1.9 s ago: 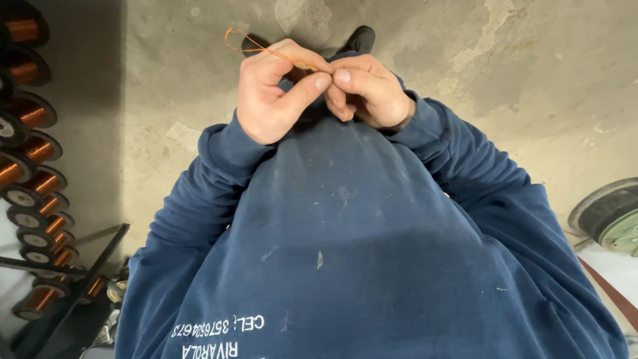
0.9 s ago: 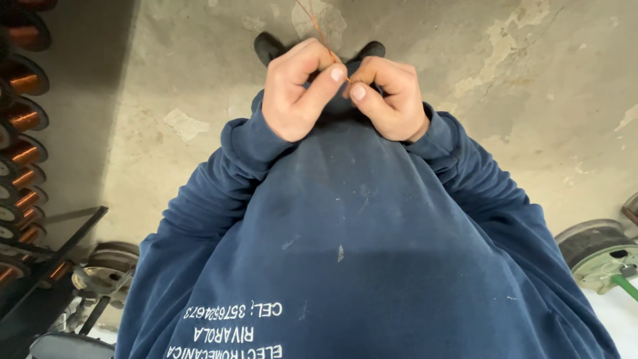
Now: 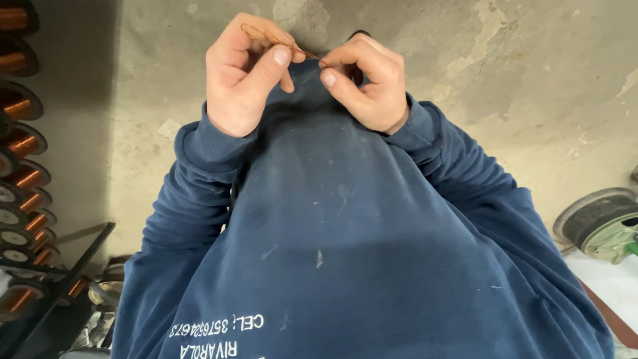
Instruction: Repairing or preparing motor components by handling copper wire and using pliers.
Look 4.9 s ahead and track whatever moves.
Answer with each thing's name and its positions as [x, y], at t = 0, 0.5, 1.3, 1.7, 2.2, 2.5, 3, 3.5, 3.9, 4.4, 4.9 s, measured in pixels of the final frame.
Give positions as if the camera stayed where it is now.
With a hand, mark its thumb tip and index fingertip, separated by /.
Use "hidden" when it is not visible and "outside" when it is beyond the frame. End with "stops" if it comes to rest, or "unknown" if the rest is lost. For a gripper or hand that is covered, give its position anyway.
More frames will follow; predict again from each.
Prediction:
piece of copper wire: [294, 49] [294, 56] [288, 54] [290, 78] [288, 71] [285, 62] [335, 56] [344, 38] [354, 45] [358, 49] [350, 59]
left hand: [281, 48]/[282, 42] [270, 45]/[276, 52] [240, 37]/[245, 38] [266, 76]/[255, 61] [237, 54]/[248, 84] [237, 47]/[246, 73] [298, 69]/[303, 55] [320, 82]/[331, 80] [317, 78]/[321, 93] [320, 90]/[317, 98] [328, 93]/[302, 100]
right hand: [326, 73]/[329, 66] [328, 73]/[333, 66] [323, 72]/[328, 69] [322, 83]/[329, 80] [318, 85]/[324, 81] [321, 81]/[325, 72] [327, 89]/[332, 85] [332, 72]/[330, 67] [328, 76]/[328, 71] [345, 61]/[346, 57] [334, 76]/[337, 69]

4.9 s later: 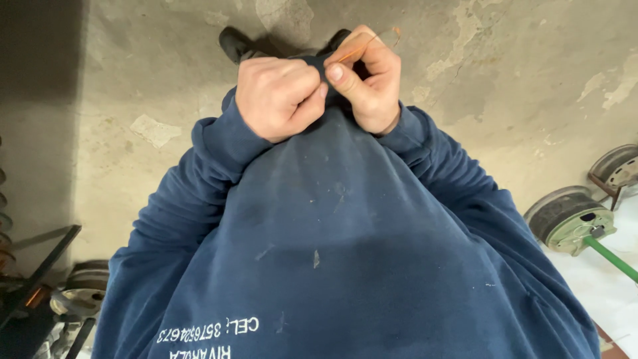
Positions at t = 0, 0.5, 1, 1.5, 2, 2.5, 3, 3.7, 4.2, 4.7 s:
piece of copper wire: [347, 54] [325, 78] [323, 69] [334, 74] [314, 57] [330, 75] [335, 71] [340, 66] [344, 72] [351, 67]
left hand: [325, 88]/[298, 95] [308, 116]/[281, 120] [320, 96]/[298, 95] [324, 103]/[298, 109] [305, 79]/[302, 74] [324, 83]/[327, 88] [331, 82]/[332, 86] [331, 78]/[339, 78] [334, 84]/[344, 85] [336, 86]/[346, 91]
right hand: [331, 71]/[333, 64] [338, 64]/[341, 61] [332, 60]/[337, 58] [350, 56]/[354, 58] [330, 55]/[329, 50] [336, 75]/[330, 62] [343, 68]/[337, 68] [358, 56]/[348, 53] [363, 59]/[357, 57] [373, 53]/[368, 54]

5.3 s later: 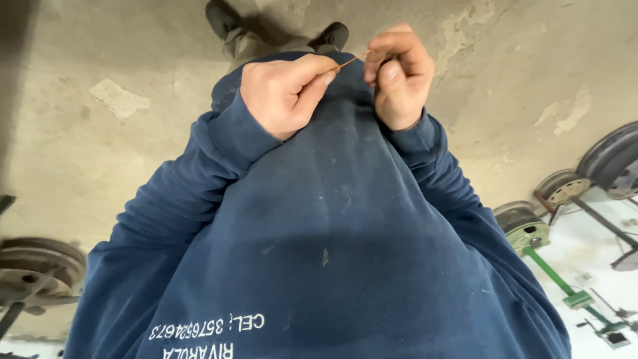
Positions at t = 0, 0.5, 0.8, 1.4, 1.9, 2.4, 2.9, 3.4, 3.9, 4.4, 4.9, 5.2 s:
piece of copper wire: [346, 63] [327, 76] [273, 58] [107, 33] [84, 30] [53, 37] [74, 28] outside [90, 19] [70, 3] [85, 30] [88, 15]
left hand: [331, 74]/[335, 67] [309, 90]/[317, 88] [250, 75]/[254, 64] [110, 46]/[111, 30] [83, 35]/[87, 45] [63, 55]/[86, 61] [83, 50]/[108, 63] [83, 43]/[116, 53] [90, 45]/[118, 56] [75, 47]/[103, 53] [89, 55]/[112, 73] [94, 59]/[114, 73]
right hand: [392, 64]/[380, 45] [341, 66]/[349, 55] [290, 40]/[307, 41] [114, 29]/[114, 20] [86, 26]/[87, 18] outside outside unknown

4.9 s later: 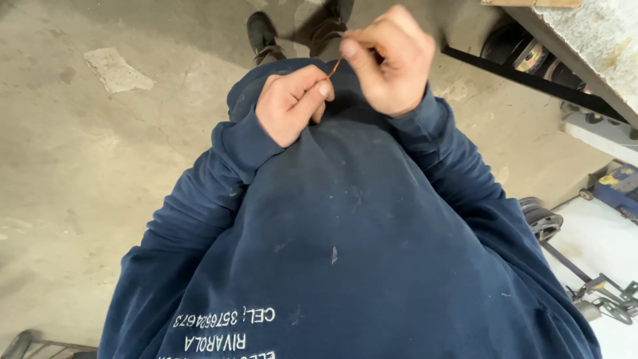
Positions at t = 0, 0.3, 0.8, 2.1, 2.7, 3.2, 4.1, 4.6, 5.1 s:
piece of copper wire: [336, 67] [349, 59] [349, 45] [361, 16] [363, 45] [354, 55] [317, 43] [291, 124] [299, 150]
left hand: [326, 83]/[325, 99] [330, 88]/[330, 100] [323, 75]/[319, 90] [318, 34]/[328, 31] [344, 59]/[349, 49] [340, 62]/[344, 50] [314, 51]/[319, 41] [300, 65]/[311, 63] [317, 78]/[327, 73]
right hand: [341, 44]/[349, 39] [375, 6]/[384, 9] [372, 2]/outside [393, 28]/[396, 13] [378, 55]/[389, 38] [372, 50]/[383, 36] outside unknown

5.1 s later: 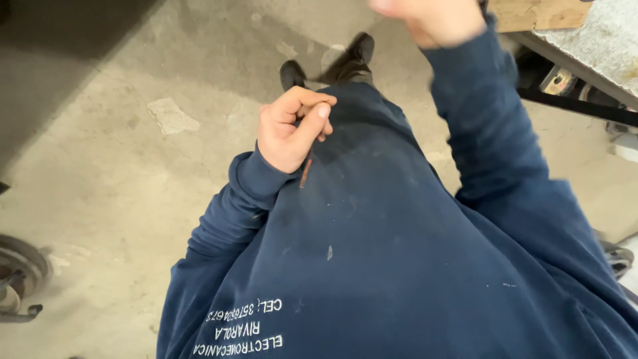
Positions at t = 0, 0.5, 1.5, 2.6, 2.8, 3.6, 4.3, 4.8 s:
piece of copper wire: [308, 165] [338, 167] [346, 171] [343, 175] [340, 174] [354, 131] hidden hidden
red-handled needle-nose pliers: hidden [407, 104] [384, 114] [382, 118] [383, 116] [381, 115] [378, 130] [377, 133]
left hand: [321, 104]/[330, 101] [369, 112]/[371, 100] [357, 121]/[364, 107] [354, 120]/[363, 106] [353, 118]/[362, 104] [344, 115]/[356, 100] [357, 122]/[362, 117] [352, 129]/[358, 124]
right hand: [407, 5]/outside [390, 112]/[386, 88] [374, 97]/[387, 58] [385, 91]/[383, 65] [381, 90]/[381, 69] [381, 91]/[382, 56] [364, 102]/[369, 70] [359, 114]/[361, 94]

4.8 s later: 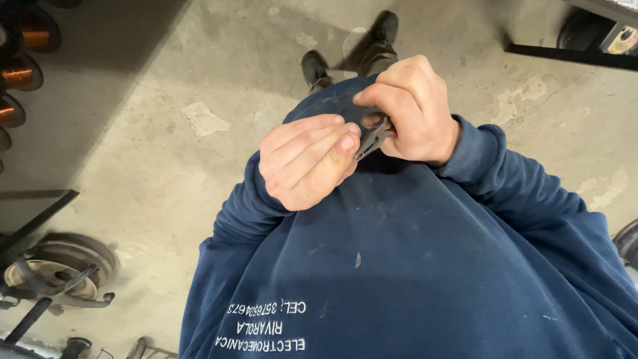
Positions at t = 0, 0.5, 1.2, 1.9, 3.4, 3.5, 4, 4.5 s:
piece of copper wire: hidden hidden [390, 59] [354, 74] [352, 108] [354, 122] [344, 148] [371, 160]
red-handled needle-nose pliers: [377, 136] [379, 136] [447, 32] [434, 70] [423, 104] [417, 117] [390, 167] [458, 156]
left hand: [350, 134]/[350, 131] [350, 133]/[350, 131] [379, 120]/[358, 68] [298, 85]/[294, 117] [305, 88]/[299, 113] [309, 98]/[305, 121] [322, 107]/[311, 125] [334, 146]/[329, 116]
right hand: [365, 112]/[361, 94] [368, 111]/[370, 102] [434, 29]/[449, 23] [431, 69]/[442, 55] [415, 94]/[426, 84] [408, 95]/[427, 89] [400, 114]/[404, 112] [428, 130]/[448, 113]

